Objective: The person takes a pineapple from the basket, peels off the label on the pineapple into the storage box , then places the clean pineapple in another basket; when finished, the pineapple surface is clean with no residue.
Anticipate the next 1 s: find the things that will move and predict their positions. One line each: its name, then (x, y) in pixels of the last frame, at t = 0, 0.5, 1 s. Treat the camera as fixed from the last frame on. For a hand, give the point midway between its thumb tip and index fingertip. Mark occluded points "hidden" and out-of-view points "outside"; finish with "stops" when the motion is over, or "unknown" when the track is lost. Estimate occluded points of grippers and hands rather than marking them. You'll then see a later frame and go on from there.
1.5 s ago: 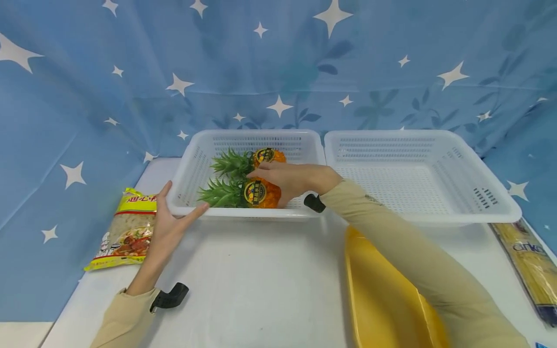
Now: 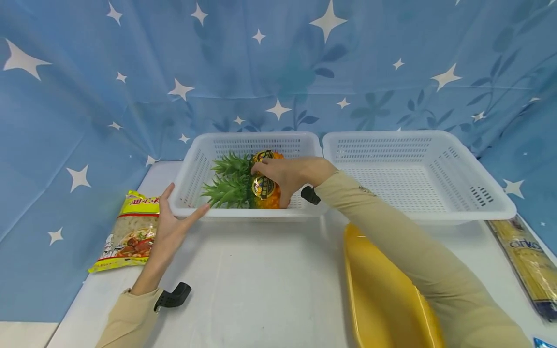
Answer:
pineapple with green-tinged body: (252, 191) (264, 181) (285, 155)
black and gold label sticker: (263, 187) (276, 173) (308, 146)
right hand: (269, 190) (280, 179) (308, 155)

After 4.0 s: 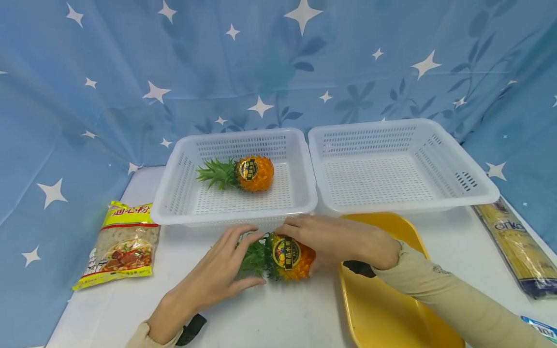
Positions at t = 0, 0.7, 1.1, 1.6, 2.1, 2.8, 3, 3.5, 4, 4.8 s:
black and gold label sticker: (285, 252) (283, 253) (284, 251) (281, 259) (283, 263) (295, 261) (321, 252) (370, 264) (361, 271) (359, 266)
right hand: (293, 256) (297, 243) (304, 233) (279, 256) (277, 258) (297, 260) (325, 251) (369, 264) (364, 266) (355, 261)

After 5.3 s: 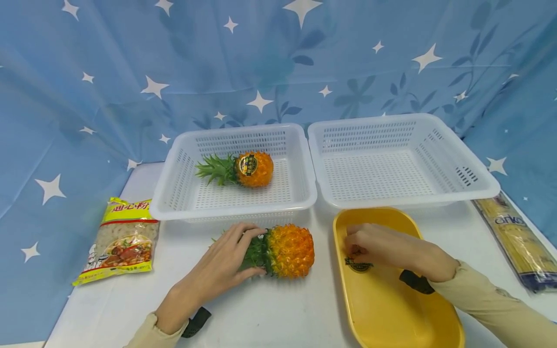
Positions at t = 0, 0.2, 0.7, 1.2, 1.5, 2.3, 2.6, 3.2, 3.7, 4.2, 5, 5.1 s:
pineapple with green-tinged body: (273, 251) (273, 251) (272, 252) (272, 254) (271, 253) (271, 253) (273, 256) (320, 217) (385, 161) (414, 158) (411, 173) (411, 174)
left hand: (270, 252) (269, 252) (268, 252) (267, 255) (267, 255) (268, 256) (268, 259) (236, 231) (319, 246) (350, 223) (346, 189) (346, 188)
right hand: (358, 262) (357, 266) (350, 262) (297, 257) (285, 257) (286, 259) (291, 262) (345, 225) (405, 165) (438, 165) (430, 174) (430, 176)

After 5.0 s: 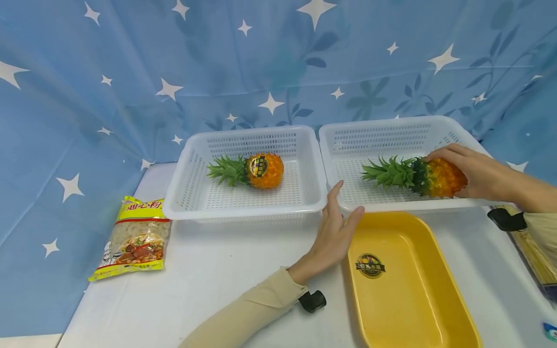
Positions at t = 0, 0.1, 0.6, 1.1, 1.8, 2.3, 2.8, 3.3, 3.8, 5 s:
left hand: (357, 192) (358, 191) (358, 192) (359, 193) (359, 193) (357, 194) (302, 225) (180, 196) (189, 198) (189, 197)
right hand: (446, 178) (445, 179) (441, 182) (437, 182) (433, 173) (407, 170) (376, 184) (344, 191) (296, 163) (263, 171)

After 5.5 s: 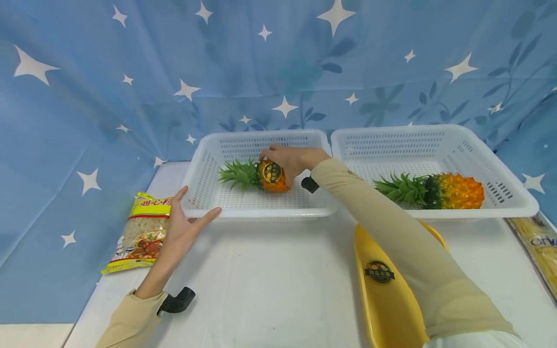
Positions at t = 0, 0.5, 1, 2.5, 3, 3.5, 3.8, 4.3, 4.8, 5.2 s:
pineapple with round orange body: (264, 175) (265, 165) (278, 198) (306, 257) stops
black and gold label sticker: (272, 173) (278, 164) (303, 199) (322, 254) (322, 254) (323, 254) (323, 253) (322, 255) (321, 255) (321, 263)
left hand: (202, 196) (203, 196) (202, 198) (202, 198) (204, 198) (289, 246) (293, 256) stops
right hand: (278, 174) (279, 167) (298, 199) (321, 256) (324, 256) (324, 256) (324, 257) (323, 256) (323, 256) (313, 260)

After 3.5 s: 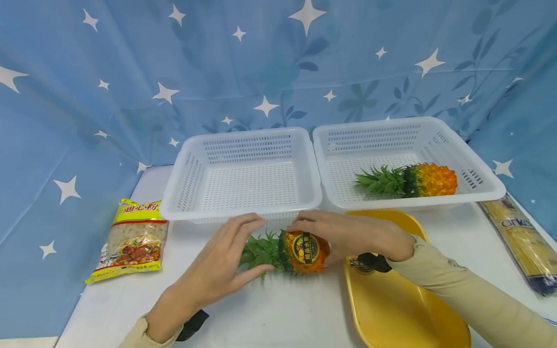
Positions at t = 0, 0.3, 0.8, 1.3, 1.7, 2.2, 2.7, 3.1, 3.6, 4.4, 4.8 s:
black and gold label sticker: (305, 247) (305, 247) (304, 249) (304, 249) (303, 256) (303, 258) (325, 249) (378, 266) (398, 286) stops
left hand: (271, 241) (277, 252) stops
right hand: (307, 250) (307, 251) (306, 250) (304, 250) (296, 255) (300, 257) (328, 249) (376, 266) (396, 279) (398, 286) (400, 290)

